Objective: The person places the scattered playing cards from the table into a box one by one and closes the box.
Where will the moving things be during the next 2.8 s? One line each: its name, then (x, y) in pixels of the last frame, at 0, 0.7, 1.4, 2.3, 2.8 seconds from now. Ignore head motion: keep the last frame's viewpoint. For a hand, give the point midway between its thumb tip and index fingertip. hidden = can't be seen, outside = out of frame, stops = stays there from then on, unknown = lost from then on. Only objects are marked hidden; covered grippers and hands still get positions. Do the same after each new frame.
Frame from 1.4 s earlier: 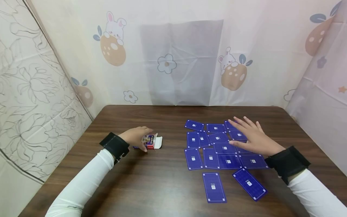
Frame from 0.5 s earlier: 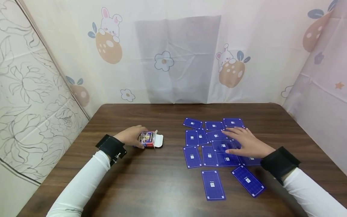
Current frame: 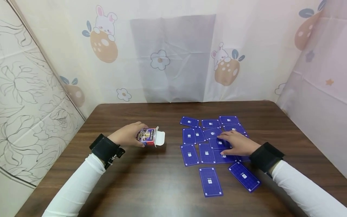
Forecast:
colorful card box: (146, 136) (148, 138) (152, 139) (154, 138) (161, 139)
blue playing card: (220, 143) (220, 143) (220, 143) (216, 139) (199, 137)
left hand: (152, 138) (154, 140) (157, 141) (159, 140) (167, 141)
right hand: (225, 146) (226, 144) (227, 145) (221, 141) (205, 139)

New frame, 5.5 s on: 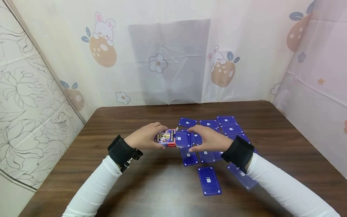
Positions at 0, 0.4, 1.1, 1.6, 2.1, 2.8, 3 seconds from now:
right hand: (193, 141) (192, 141) (185, 141) (186, 140) (185, 141) (188, 139) (198, 136)

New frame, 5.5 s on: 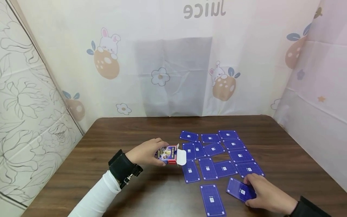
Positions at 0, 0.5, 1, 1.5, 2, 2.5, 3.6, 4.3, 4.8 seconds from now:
blue playing card: (242, 192) (239, 187) (233, 177) (215, 160) (199, 156) (195, 156) (185, 157) (185, 156) hidden
left hand: (172, 156) (171, 158) (169, 156) (173, 156) (178, 157) stops
right hand: (251, 195) (247, 192) (241, 180) (223, 162) (207, 158) (202, 159) (191, 159) (194, 158) (190, 158)

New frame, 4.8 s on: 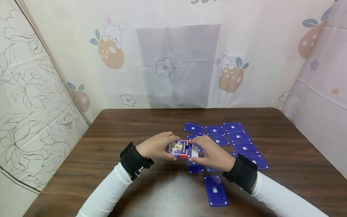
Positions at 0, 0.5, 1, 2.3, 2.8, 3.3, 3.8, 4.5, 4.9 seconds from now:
blue playing card: (228, 160) (228, 160) (228, 160) (228, 160) (228, 160) (229, 159) (229, 159) (234, 158) (237, 155)
right hand: (194, 151) (195, 151) (199, 151) (236, 162) (238, 160) (237, 160) (238, 159) (243, 160) (246, 157)

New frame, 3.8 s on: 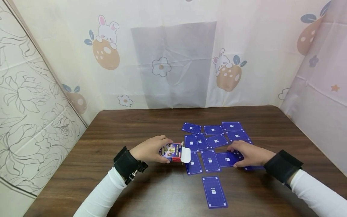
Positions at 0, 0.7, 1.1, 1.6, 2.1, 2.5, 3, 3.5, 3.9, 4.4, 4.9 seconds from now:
colorful card box: (170, 152) (171, 152) (171, 152) (175, 153) (178, 153) (178, 152) (179, 154) (180, 155) (178, 152) (178, 152) (181, 153)
blue playing card: (228, 159) (233, 158) (235, 155) (218, 152) (206, 152) (203, 153) (195, 154) (194, 155) (193, 154) (192, 154) hidden
left hand: (177, 153) (178, 153) (178, 154) (182, 155) (185, 155) (185, 154) (186, 155) stops
right hand: (236, 159) (242, 160) (244, 157) (228, 155) (216, 154) (212, 155) (205, 157) (199, 158) (203, 155) (201, 156) (198, 155)

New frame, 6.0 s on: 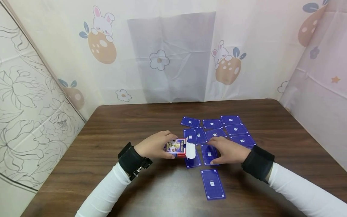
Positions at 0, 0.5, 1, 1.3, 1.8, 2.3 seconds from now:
right hand: (214, 154) (216, 155) (216, 156) (215, 155) (215, 155) (223, 144)

